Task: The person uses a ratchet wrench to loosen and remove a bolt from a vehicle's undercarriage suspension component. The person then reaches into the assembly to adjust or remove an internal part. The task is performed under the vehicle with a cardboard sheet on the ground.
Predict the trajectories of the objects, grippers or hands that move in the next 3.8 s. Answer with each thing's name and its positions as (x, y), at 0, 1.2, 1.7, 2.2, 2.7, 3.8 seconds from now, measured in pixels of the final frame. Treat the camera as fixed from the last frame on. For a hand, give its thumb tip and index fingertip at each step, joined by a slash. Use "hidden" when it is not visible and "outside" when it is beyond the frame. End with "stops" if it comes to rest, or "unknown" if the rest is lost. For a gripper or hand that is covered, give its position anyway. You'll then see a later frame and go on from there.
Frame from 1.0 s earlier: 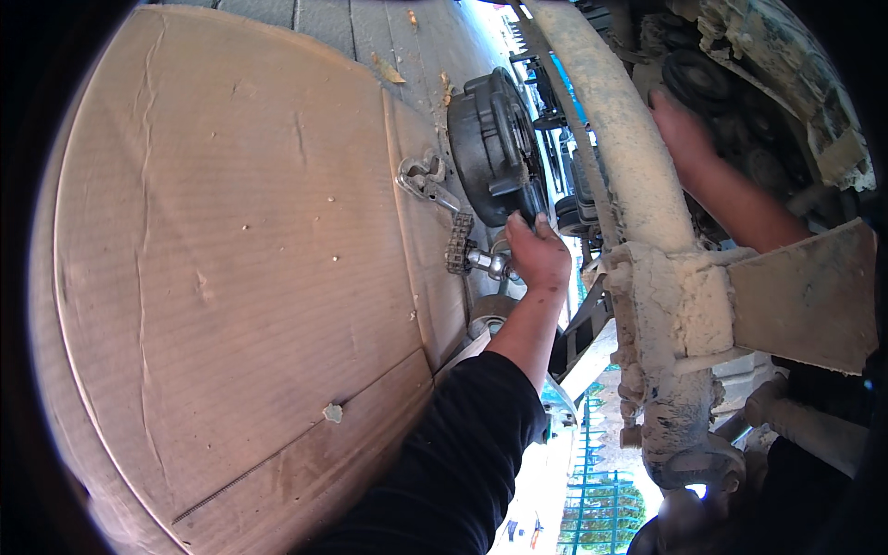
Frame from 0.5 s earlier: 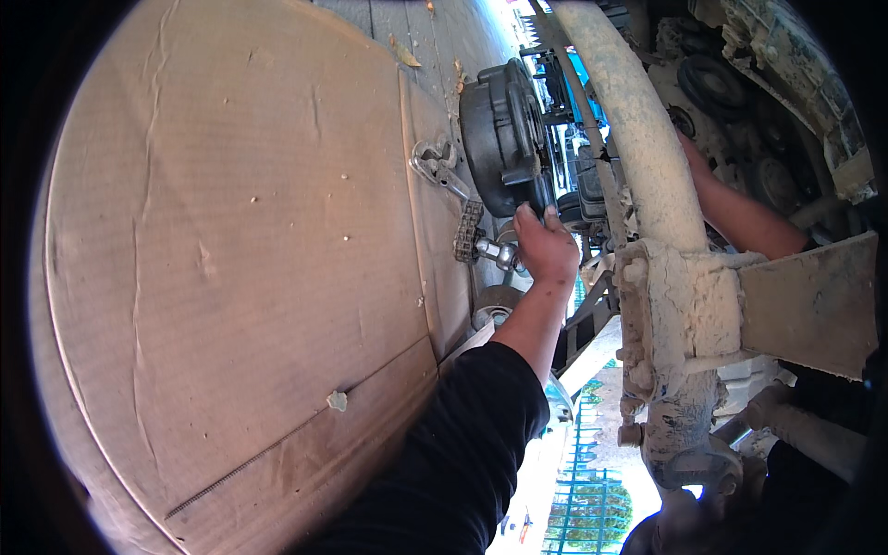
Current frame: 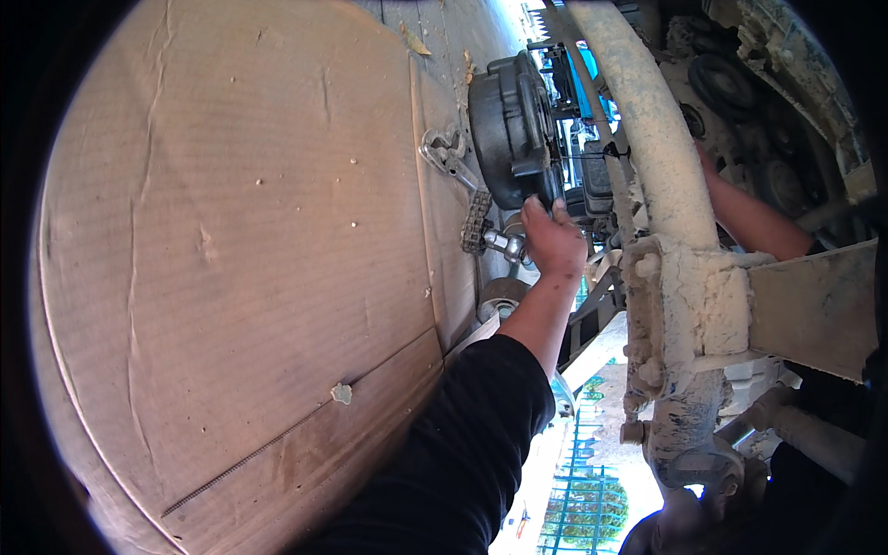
right hand: (652, 123)/(647, 123) (652, 122)/(654, 119) (668, 115)/(657, 119) (653, 115)/(654, 96) (675, 115)/(669, 95) (685, 117)/(673, 94)

